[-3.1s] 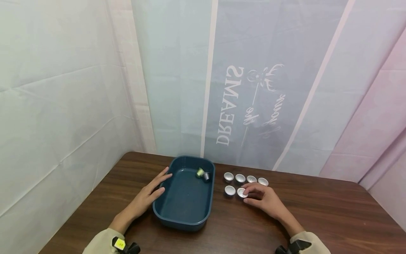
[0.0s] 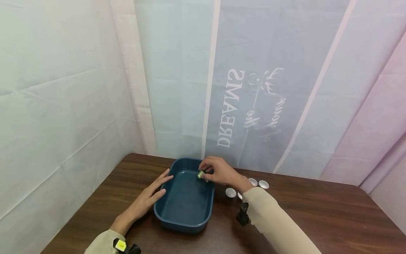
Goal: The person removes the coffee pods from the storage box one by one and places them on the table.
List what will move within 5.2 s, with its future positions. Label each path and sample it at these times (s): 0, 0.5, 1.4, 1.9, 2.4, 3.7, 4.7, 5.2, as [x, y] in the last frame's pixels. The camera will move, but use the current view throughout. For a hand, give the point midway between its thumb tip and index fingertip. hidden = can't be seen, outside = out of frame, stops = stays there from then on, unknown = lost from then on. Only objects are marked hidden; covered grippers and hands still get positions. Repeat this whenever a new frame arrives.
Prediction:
green coffee pod: [200, 174] [200, 173] [195, 175] [194, 179] [191, 181] [183, 191] [186, 186] [198, 178]
right hand: [202, 175] [199, 176] [194, 176] [194, 175] [190, 178] [182, 196] [187, 190] [201, 181]

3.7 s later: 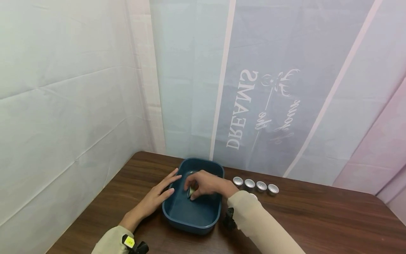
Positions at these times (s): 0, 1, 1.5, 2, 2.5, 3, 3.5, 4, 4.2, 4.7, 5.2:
green coffee pod: [192, 192] [194, 187] [207, 179] [230, 179] [253, 190] [269, 195] [268, 199] [267, 204] stops
right hand: [190, 197] [196, 191] [210, 182] [234, 182] [258, 194] [275, 199] [273, 203] [270, 207] stops

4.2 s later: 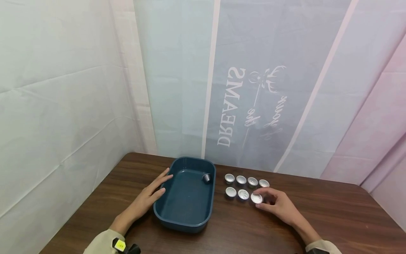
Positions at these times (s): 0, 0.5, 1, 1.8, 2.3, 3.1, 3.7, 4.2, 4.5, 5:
dark gray coffee pod: [206, 178] [206, 178] [206, 178] [206, 178] [206, 178] [206, 178] [206, 178] [206, 178] [206, 178] [199, 174]
right hand: [260, 202] [260, 201] [260, 201] [266, 193] [262, 185] [225, 174] [209, 173] [203, 172] [199, 172] [197, 171]

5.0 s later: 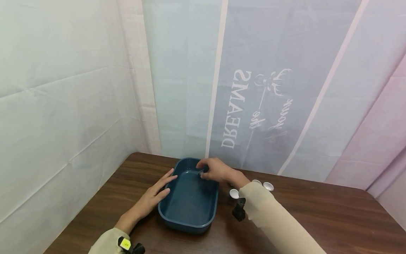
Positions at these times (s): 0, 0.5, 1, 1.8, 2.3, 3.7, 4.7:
dark gray coffee pod: [203, 175] [199, 177] [195, 184] [193, 188] [193, 190] [196, 177] [242, 177]
right hand: [201, 173] [198, 173] [194, 185] [193, 192] [194, 193] [198, 180] [247, 182]

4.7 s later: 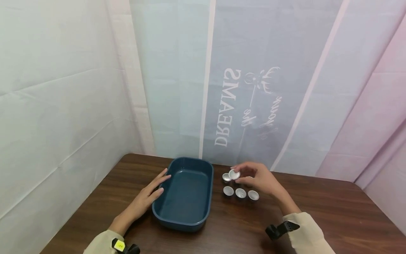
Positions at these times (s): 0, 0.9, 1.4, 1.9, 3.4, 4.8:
dark gray coffee pod: [234, 174] [264, 188] [268, 193] [265, 223] [268, 199] [263, 196]
right hand: [239, 178] [271, 193] [275, 198] [275, 205] [273, 205] [268, 202]

